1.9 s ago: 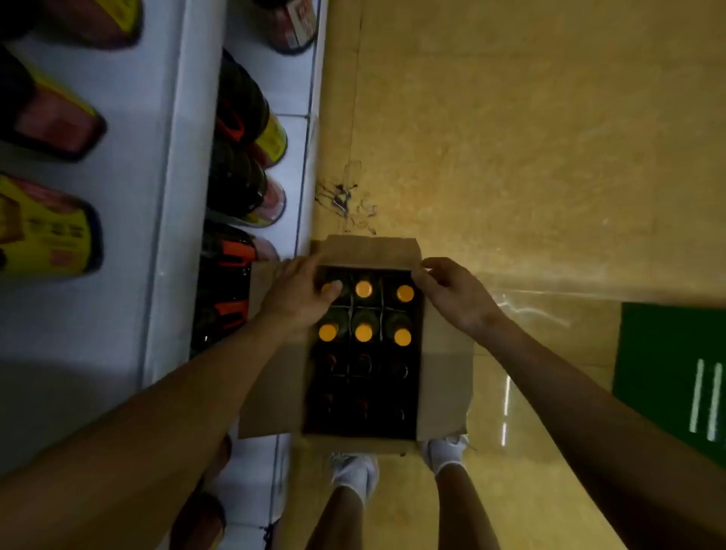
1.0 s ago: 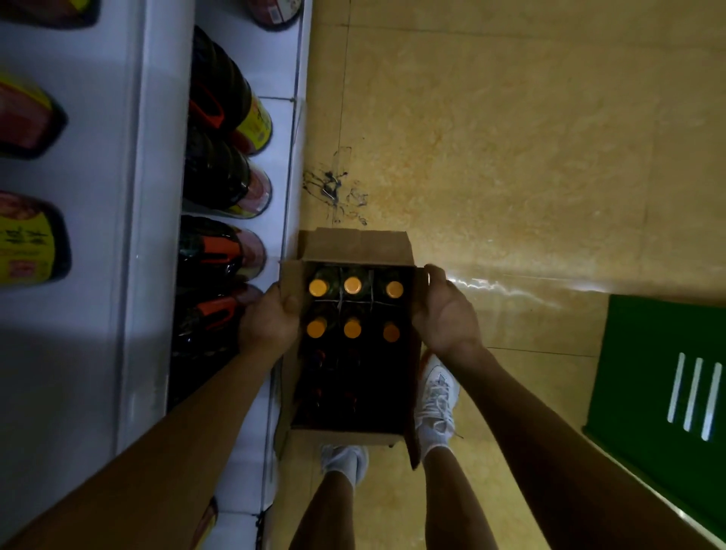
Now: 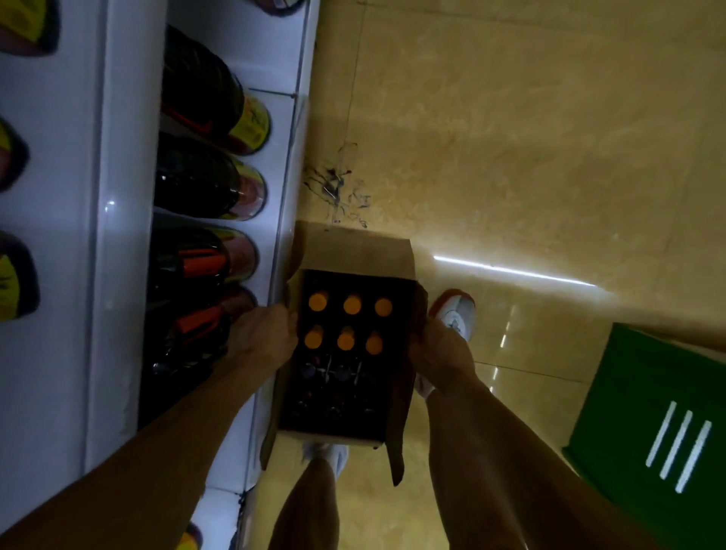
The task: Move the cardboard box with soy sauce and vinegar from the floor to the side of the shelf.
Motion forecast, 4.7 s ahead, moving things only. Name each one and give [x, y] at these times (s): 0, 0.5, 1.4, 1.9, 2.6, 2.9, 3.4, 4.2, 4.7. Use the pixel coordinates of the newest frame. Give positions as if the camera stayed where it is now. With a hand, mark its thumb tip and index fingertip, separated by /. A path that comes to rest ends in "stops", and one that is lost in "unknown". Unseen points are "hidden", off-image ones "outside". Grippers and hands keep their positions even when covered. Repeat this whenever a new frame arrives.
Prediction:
open cardboard box of bottles: [346, 354] [422, 239] outside outside outside outside outside outside outside
dark soy sauce bottle with white label: hidden [432, 314] [493, 102] outside outside outside outside outside outside
dark soy sauce bottle with white label: hidden [400, 312] [452, 99] outside outside outside outside outside outside
left hand: [290, 318]/[278, 335] [357, 198]/[340, 214] outside outside outside outside outside outside outside
right hand: [415, 336]/[417, 331] [485, 213]/[494, 217] outside outside outside outside outside outside outside

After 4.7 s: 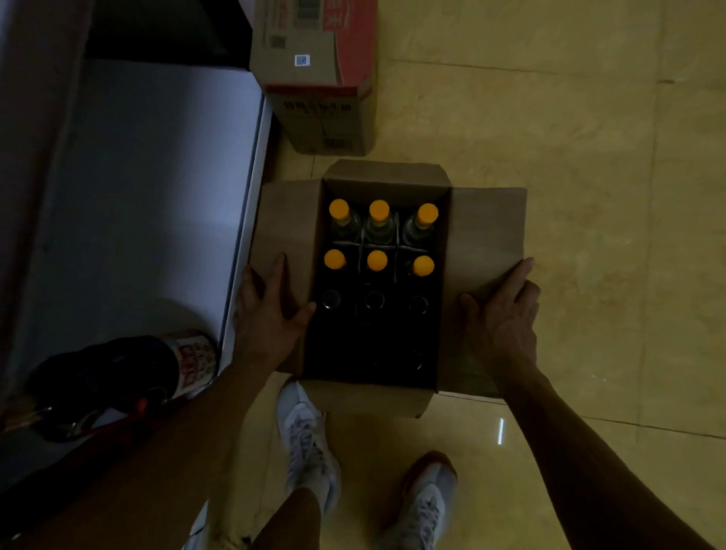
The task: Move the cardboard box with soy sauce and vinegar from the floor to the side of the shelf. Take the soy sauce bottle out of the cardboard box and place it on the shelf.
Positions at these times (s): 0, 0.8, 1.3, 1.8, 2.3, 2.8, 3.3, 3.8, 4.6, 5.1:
dark soy sauce bottle with white label: [413, 362] [413, 362] [413, 362] [413, 362] [411, 363] [410, 364] [415, 362] [415, 336] [411, 286] [393, 287]
left hand: [314, 302]/[277, 252] [316, 321]/[309, 282] [322, 296]/[316, 300] [320, 290]/[312, 284] [318, 298]/[317, 295] [376, 343]/[390, 333] [420, 381]/[417, 316] [421, 387]/[418, 327] [425, 358]/[405, 301] [415, 362]/[404, 298]
right hand: [464, 294]/[535, 260] [459, 303]/[484, 280] [447, 285]/[445, 301] [437, 282]/[441, 280] [380, 366]/[399, 341] [396, 362]/[402, 343] [398, 392]/[406, 359] [432, 380]/[415, 308] [402, 322]/[433, 246] [401, 309]/[408, 246]

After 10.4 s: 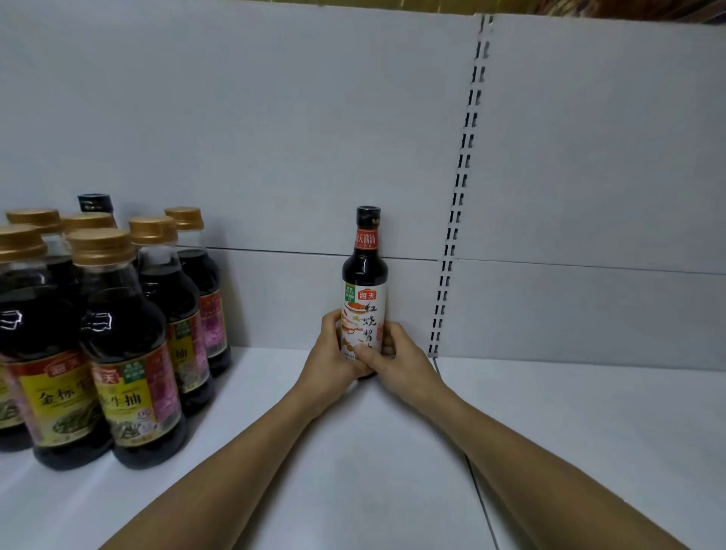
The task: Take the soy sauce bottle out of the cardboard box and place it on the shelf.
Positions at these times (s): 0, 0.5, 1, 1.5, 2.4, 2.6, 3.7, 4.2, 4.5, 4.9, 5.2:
left hand: [380, 372]/[354, 317] [435, 356]/[389, 293] outside unknown
right hand: [357, 350]/[368, 331] [417, 336]/[425, 304] outside unknown

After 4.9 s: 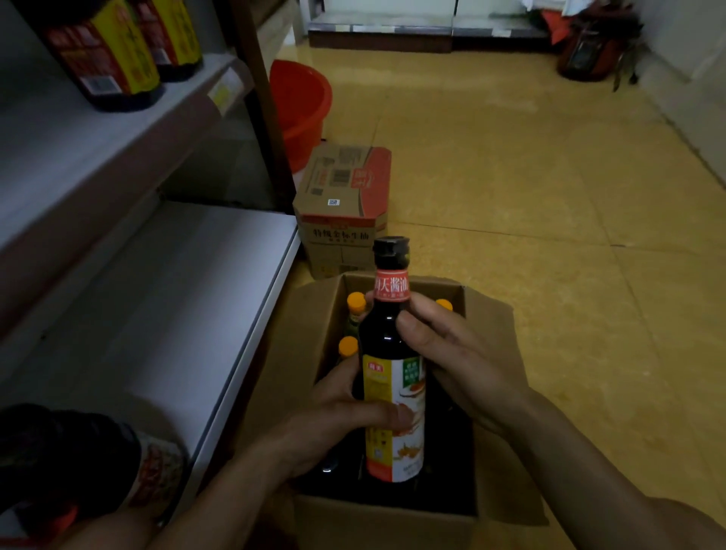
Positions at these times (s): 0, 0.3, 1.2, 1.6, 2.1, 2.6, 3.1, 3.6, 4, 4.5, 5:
dark soy sauce bottle with white label: [394, 376] [402, 365] [410, 299] [425, 287] [428, 257] [412, 340] hidden hidden hidden hidden hidden
left hand: [407, 421]/[409, 362] [414, 403]/[424, 362] [441, 376]/[425, 323] [452, 351]/[447, 306] [452, 328]/[432, 282] [454, 453]/[415, 379] unknown
right hand: [397, 319]/[368, 300] [399, 316]/[381, 281] [416, 302]/[408, 270] [430, 288]/[413, 276] [434, 262]/[416, 259] [417, 330]/[398, 320] unknown

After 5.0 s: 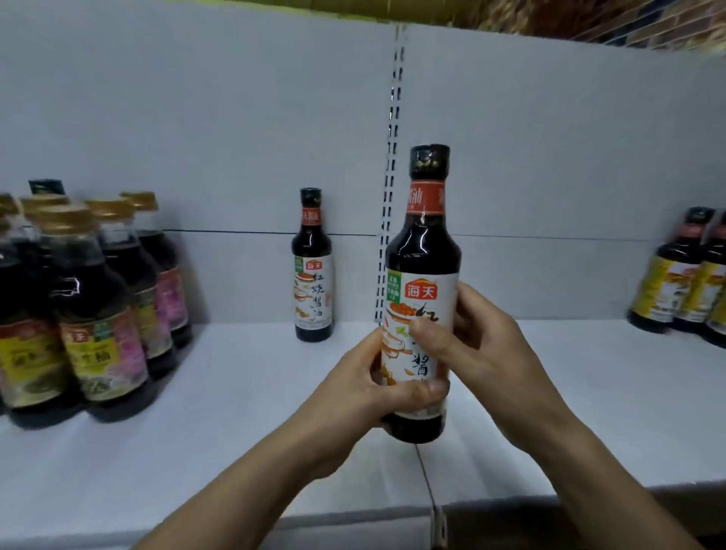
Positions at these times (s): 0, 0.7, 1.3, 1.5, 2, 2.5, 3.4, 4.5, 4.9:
dark soy sauce bottle with white label: [312, 270] [312, 270] [312, 270] [312, 267] [314, 267] [317, 267] [313, 265] [417, 342] hidden
dark soy sauce bottle with white label: [421, 301] [375, 287] [364, 286] [362, 282] [358, 274] [352, 265] [352, 267] [443, 295] hidden
left hand: [443, 386]/[432, 335] [391, 348]/[385, 313] [371, 357]/[360, 314] [327, 323]/[312, 307] [331, 313]/[301, 291] [333, 310]/[306, 295] [335, 304]/[288, 283] outside outside
right hand: [414, 326]/[410, 289] [369, 309]/[373, 280] [346, 324]/[367, 281] [346, 317]/[368, 284] [344, 324]/[368, 294] [341, 331]/[359, 303] [341, 332]/[368, 296] outside outside

